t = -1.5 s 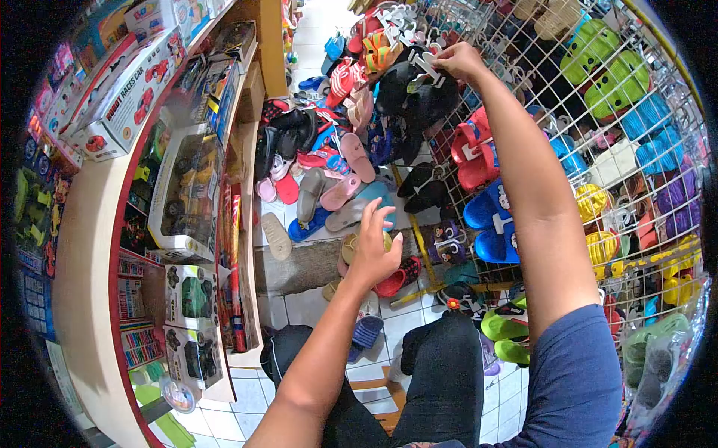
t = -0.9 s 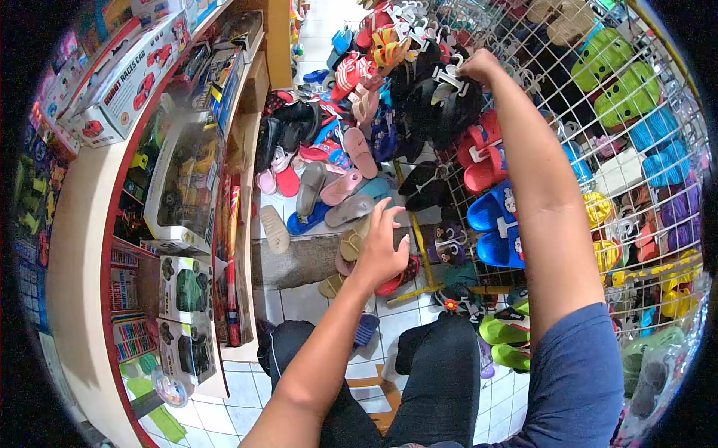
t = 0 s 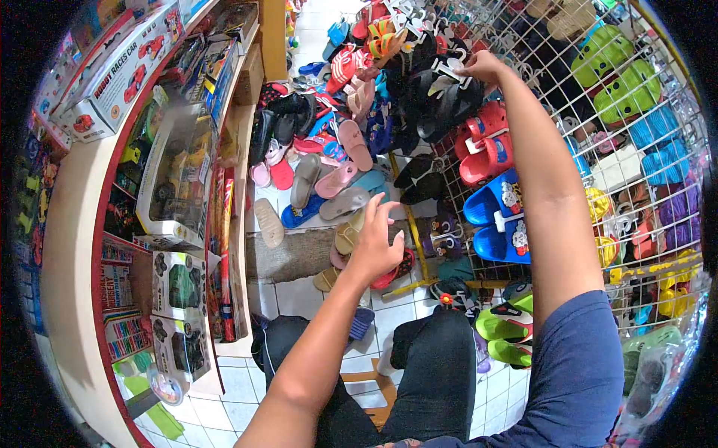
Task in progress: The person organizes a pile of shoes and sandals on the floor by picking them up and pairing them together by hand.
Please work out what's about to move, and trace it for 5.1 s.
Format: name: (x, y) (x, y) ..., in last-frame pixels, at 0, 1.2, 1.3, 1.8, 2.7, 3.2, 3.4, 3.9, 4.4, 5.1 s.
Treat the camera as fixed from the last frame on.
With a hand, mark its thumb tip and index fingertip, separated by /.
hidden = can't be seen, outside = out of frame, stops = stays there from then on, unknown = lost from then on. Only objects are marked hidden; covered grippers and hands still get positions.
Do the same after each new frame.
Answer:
black sandal pair on white hanger: (444, 99) (446, 100) (460, 87) (464, 88) (451, 89) (451, 88) (452, 88) (452, 90) (460, 89) (455, 97)
left hand: (399, 233)/(397, 205) (396, 239)/(393, 209) (398, 240)/(394, 210) (394, 246)/(392, 215) (401, 247)/(402, 219) stops
right hand: (458, 72)/(466, 70) (431, 60)/(435, 51) (404, 84)/(405, 76) (438, 99)/(443, 93) (473, 46)/(476, 45) (470, 55)/(471, 50) (470, 55)/(474, 51) (472, 56)/(478, 58) (486, 57)/(494, 60) (450, 92)/(442, 74)

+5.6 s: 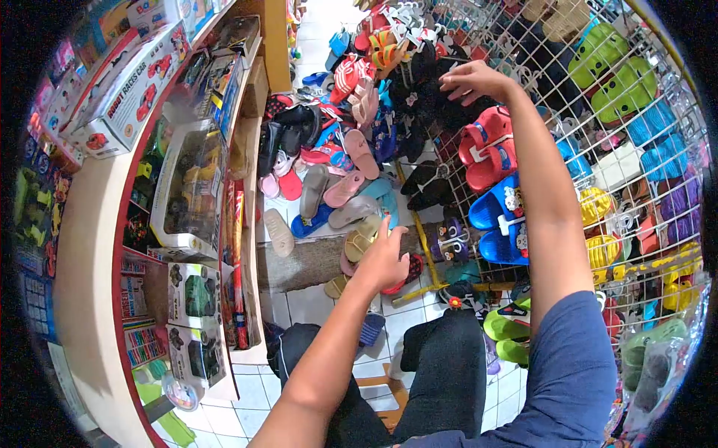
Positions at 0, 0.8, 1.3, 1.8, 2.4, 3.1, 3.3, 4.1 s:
beige flip-flop: (278, 232) (278, 232) (278, 232) (278, 232) (280, 229) (285, 228) (302, 241) (319, 247)
left hand: (405, 256)/(405, 231) (383, 262)/(380, 233) (377, 275)/(375, 268) (351, 248)/(338, 245) (294, 243)/(285, 238) (289, 246)/(288, 246) (317, 260)/(308, 259) (305, 244)/(286, 240)
right hand: (447, 80)/(442, 81) (388, 267)/(388, 267) (370, 262)/(377, 259) (376, 274)/(384, 271) (356, 272)/(362, 266) (356, 270)/(364, 264) (357, 267)/(364, 258) (361, 264)/(369, 261)

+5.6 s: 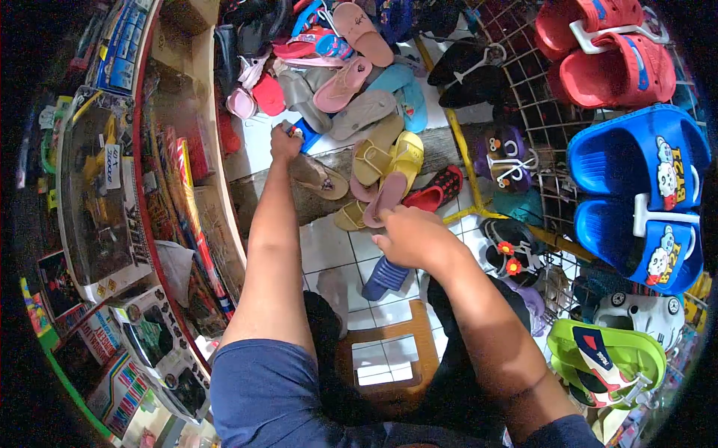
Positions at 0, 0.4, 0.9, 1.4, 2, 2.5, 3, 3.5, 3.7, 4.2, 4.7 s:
white plastic sandal hanger: hidden hidden hidden (272, 134) (269, 155) (306, 180) (367, 202) hidden hidden hidden hidden
left hand: (296, 135)/(281, 123) (290, 134)/(277, 113) (284, 141)/(273, 120) (275, 145)/(271, 141) (284, 165)/(270, 170) (300, 186)/(303, 183) (352, 232)/(358, 231) (373, 255)/(373, 255) (376, 235)/(370, 231) (341, 188)/(324, 162) (416, 248)/(420, 234)
right hand: (380, 239)/(390, 225) (383, 245)/(391, 223) (377, 251)/(385, 227) (380, 253)/(390, 233) (374, 259)/(383, 232) (375, 243)/(388, 210) (367, 258)/(363, 226) (363, 284)/(359, 273) (367, 293)/(362, 281) (382, 302)/(381, 290) (423, 252)/(427, 228)

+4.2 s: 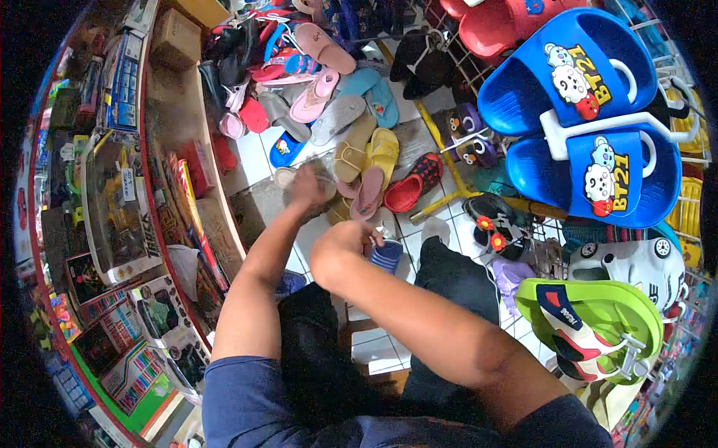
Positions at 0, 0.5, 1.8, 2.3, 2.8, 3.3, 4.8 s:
olive-tan slide sandal: (353, 149) (353, 149) (353, 149) (353, 140) (357, 135) (361, 134) (278, 216)
navy ribbed slide sandal: (385, 258) (379, 265) (353, 261) stops
left hand: (324, 188)/(307, 166) (398, 233)/(403, 221) (348, 207)/(350, 196) (344, 181)/(352, 157) (347, 171)/(348, 148) (367, 156)/(369, 138) (279, 224)/(288, 212)
right hand: (346, 274)/(347, 266) (373, 225)/(380, 205) (375, 220)/(380, 212) (364, 226)/(368, 221) (363, 232)/(365, 225) (356, 234)/(359, 227) (311, 189)/(331, 187)

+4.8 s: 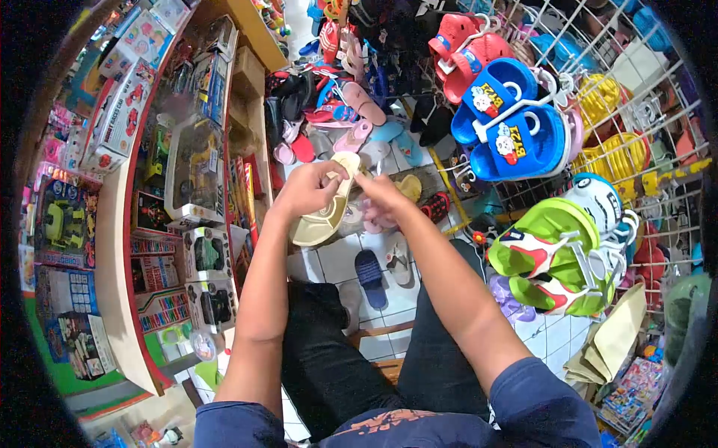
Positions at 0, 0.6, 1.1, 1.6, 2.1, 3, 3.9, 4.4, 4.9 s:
white plastic sandal hanger: (376, 174) (389, 154) (334, 159) (362, 194) (346, 187) (369, 203) (377, 192) (364, 185) (355, 171)
olive-tan slide sandal: (325, 202) (351, 177) (283, 205) (260, 198) (230, 172) (294, 184) (319, 174) (301, 152) (291, 157)
left hand: (336, 182)/(342, 178) (343, 208)/(351, 216) (300, 171)/(337, 171) (297, 182)/(296, 176) (294, 185)/(283, 158) (354, 190)/(315, 172) (352, 180)/(336, 157) (346, 175)/(325, 153) (304, 156)/(304, 157)
right hand: (352, 180)/(363, 188) (363, 184)/(380, 170) (332, 195)/(347, 190) (354, 199)/(369, 198) (363, 168)/(358, 181) (372, 180)/(379, 174) (365, 170)/(379, 168) (355, 162)/(359, 158) (342, 183)/(345, 187)

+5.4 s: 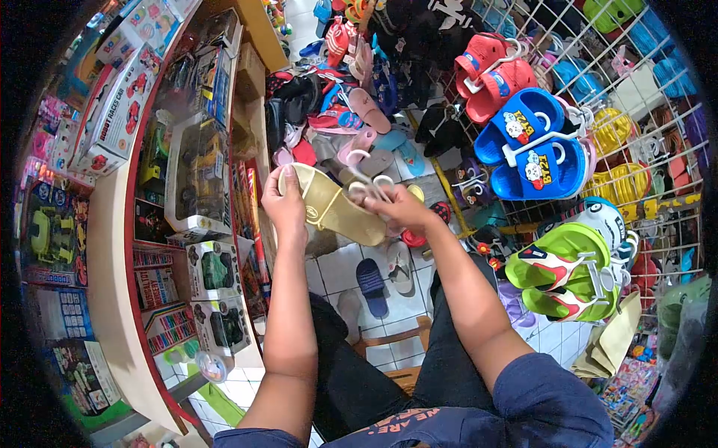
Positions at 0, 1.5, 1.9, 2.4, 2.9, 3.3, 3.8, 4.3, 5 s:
white plastic sandal hanger: (368, 183) (355, 190) (349, 190) (351, 181) (357, 179) (354, 184) (345, 190) (315, 194) (331, 234)
olive-tan slide sandal: (331, 206) (331, 207) (336, 208) (352, 215) (363, 217) (359, 225) (347, 208) (314, 210) hidden
left hand: (289, 167)/(291, 167) (284, 169)/(296, 170) (295, 169)/(305, 170) (319, 171)/(327, 167) (354, 189)/(347, 182) (349, 185)/(343, 176) (334, 176)/(335, 183) (308, 191)/(305, 197) (328, 233)/(317, 240)
right hand: (366, 203)/(361, 202) (364, 215)/(362, 167) (360, 220)/(356, 173) (368, 206)/(366, 161) (374, 198)/(375, 160) (367, 188)/(361, 178) (360, 195)/(355, 192) (378, 226)/(379, 225) (364, 212)/(366, 211)

